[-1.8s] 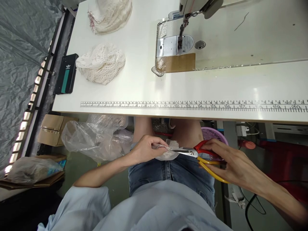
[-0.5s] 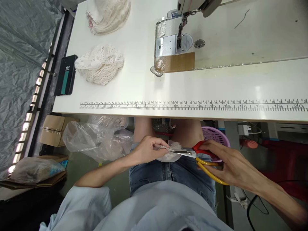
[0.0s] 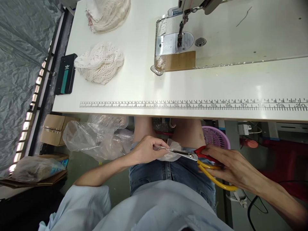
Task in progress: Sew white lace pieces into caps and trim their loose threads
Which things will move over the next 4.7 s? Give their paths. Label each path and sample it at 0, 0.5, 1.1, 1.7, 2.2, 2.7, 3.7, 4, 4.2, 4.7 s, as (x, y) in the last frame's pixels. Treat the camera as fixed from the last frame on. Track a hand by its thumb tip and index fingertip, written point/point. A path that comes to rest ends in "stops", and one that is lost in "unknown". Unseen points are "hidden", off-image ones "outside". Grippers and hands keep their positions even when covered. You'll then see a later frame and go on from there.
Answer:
red and yellow scissors: (199, 159) (199, 158) (203, 156) (206, 159) (237, 127) (302, 59) stops
left hand: (169, 151)/(169, 151) (170, 152)/(169, 152) (172, 152)/(171, 150) (174, 157)/(175, 151) (172, 152)/(175, 140) (173, 154)/(173, 153) (166, 154)/(167, 150) (169, 158)/(169, 154) (170, 160)/(170, 155) (171, 158)/(171, 154)
right hand: (203, 165)/(199, 156) (201, 163)/(198, 153) (205, 165)/(205, 153) (210, 165)/(210, 154) unknown

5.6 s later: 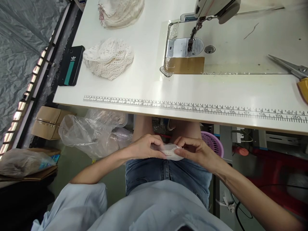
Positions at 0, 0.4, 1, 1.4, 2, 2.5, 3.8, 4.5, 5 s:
left hand: (168, 159)/(165, 156) (165, 156)/(164, 155) (169, 156)/(168, 155) (167, 156)/(167, 155) (168, 159)/(167, 155) (166, 159)/(165, 156) (160, 160)/(161, 159) (172, 159)/(167, 158) (174, 161)/(168, 157)
right hand: (176, 150)/(178, 154) (174, 150)/(180, 155) (173, 153)/(179, 155) (172, 156)/(173, 154) (172, 153)/(173, 156) (172, 153)/(172, 157) (174, 155)/(174, 156) (171, 154)/(173, 156) (171, 153)/(172, 156)

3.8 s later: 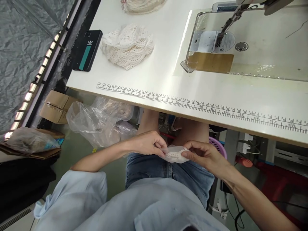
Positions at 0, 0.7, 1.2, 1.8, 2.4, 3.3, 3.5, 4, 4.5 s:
sewn white lace cap: (175, 155) (178, 154) (177, 154) (177, 156) (176, 157) (170, 159) (165, 158) (160, 157) (172, 159)
left hand: (168, 157)/(168, 157) (180, 158)/(175, 156) (183, 160)/(176, 156) (184, 161)/(178, 154) (182, 158)/(178, 157) (171, 160)/(168, 155) (164, 160)/(163, 154) (163, 159)/(163, 153) (178, 159)/(177, 155)
right hand: (183, 154)/(182, 155) (180, 153)/(180, 156) (180, 152)/(180, 156) (182, 152)/(181, 157) (181, 154)/(180, 157) (173, 153)/(172, 157) (170, 153)/(167, 155) (162, 155)/(167, 158) (177, 155)/(180, 160)

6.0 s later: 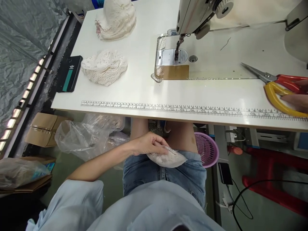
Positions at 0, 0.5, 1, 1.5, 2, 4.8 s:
red and yellow scissors: (233, 132) (210, 162) (202, 167) (198, 165) (198, 164) hidden
sewn white lace cap: (168, 158) (168, 156) (165, 156) (164, 155) (162, 154) (114, 19)
left hand: (170, 154)/(170, 151) (168, 154)/(170, 151) (163, 155)/(167, 152) (163, 153)/(165, 150) (162, 153)/(166, 148) outside

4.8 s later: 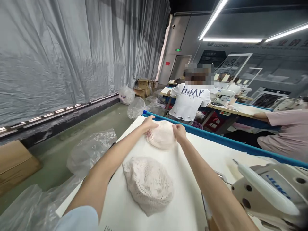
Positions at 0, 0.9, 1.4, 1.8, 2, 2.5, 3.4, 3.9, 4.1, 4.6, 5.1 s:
white lace piece: (148, 184) (151, 183) (151, 171) (143, 158) (147, 154) (162, 182) (194, 224) outside outside outside outside
white lace piece: hidden hidden hidden (155, 194) (165, 210) hidden outside outside outside stops
left hand: (161, 126)/(158, 119) (163, 185)/(162, 192) (152, 161)/(148, 170) (149, 150)/(148, 154) (148, 150)/(149, 153) (203, 204)/(196, 210) outside outside outside outside outside
right hand: (172, 120)/(173, 117) (170, 197)/(169, 184) (161, 187)/(157, 186) (174, 180)/(164, 178) (193, 191)/(183, 188) unknown

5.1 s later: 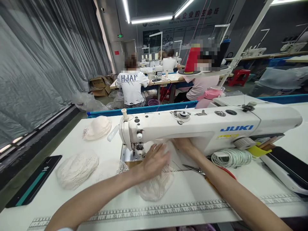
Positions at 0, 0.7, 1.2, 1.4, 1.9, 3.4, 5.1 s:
red and yellow scissors: (208, 175) (208, 175) (208, 175) (208, 175) (208, 175) (208, 175) (183, 173)
sheer white mesh lining: hidden (242, 220) outside outside outside (163, 181) (161, 183)
left hand: (167, 162)/(171, 154) (188, 167)/(193, 176) (175, 218)/(172, 214) outside/(154, 229) outside (142, 182)/(149, 177) (139, 186)/(149, 178)

